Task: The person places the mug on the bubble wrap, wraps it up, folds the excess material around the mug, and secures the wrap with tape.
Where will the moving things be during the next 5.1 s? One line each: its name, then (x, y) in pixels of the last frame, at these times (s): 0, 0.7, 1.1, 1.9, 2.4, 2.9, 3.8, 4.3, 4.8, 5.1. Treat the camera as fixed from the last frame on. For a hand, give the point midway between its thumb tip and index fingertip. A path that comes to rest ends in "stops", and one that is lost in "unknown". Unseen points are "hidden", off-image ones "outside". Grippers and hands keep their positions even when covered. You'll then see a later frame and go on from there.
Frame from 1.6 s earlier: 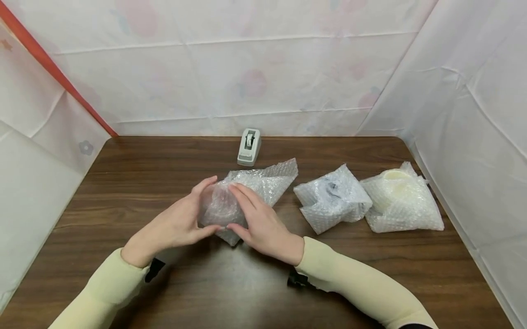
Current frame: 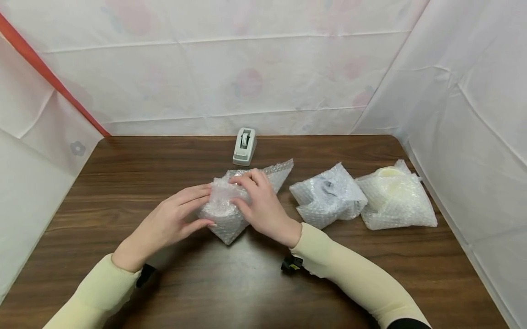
left hand: (206, 211) (208, 210) (213, 215) (207, 219) (205, 223) (208, 209) stops
right hand: (223, 191) (214, 214) (217, 216) (261, 202) (245, 187) (230, 196) (226, 201) (226, 202) (222, 211) (221, 212)

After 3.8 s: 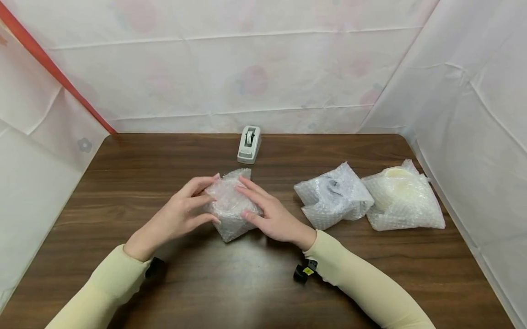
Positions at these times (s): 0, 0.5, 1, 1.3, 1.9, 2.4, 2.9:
left hand: (211, 213) (216, 211) (217, 213) (214, 211) (212, 204) (208, 163) (229, 149)
right hand: (231, 200) (230, 201) (227, 210) (226, 211) (223, 210) (223, 208) unknown

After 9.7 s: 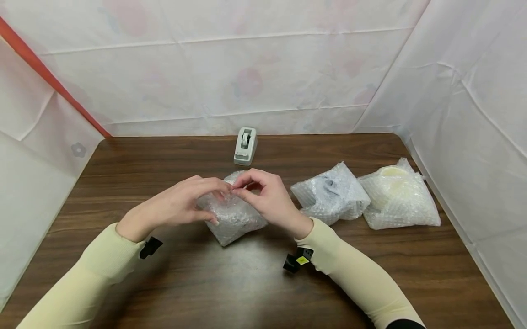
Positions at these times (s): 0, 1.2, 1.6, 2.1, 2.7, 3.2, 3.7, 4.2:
pink mug: (225, 204) (224, 205) (224, 205) (225, 204) (227, 204) (237, 201) (254, 196) (261, 195)
bubble wrap sheet: (231, 210) (224, 210) (224, 210) (228, 210) (229, 209) (238, 206) (254, 201) (262, 198)
piece of clear tape: (231, 189) (220, 203) (222, 198) (228, 191) hidden hidden hidden hidden
left hand: (216, 210) (213, 201) (214, 200) (212, 212) (220, 213) (229, 213) (247, 207) (255, 204)
right hand: (225, 190) (209, 205) (213, 198) (219, 192) (230, 199) (234, 214) (247, 211) (257, 213)

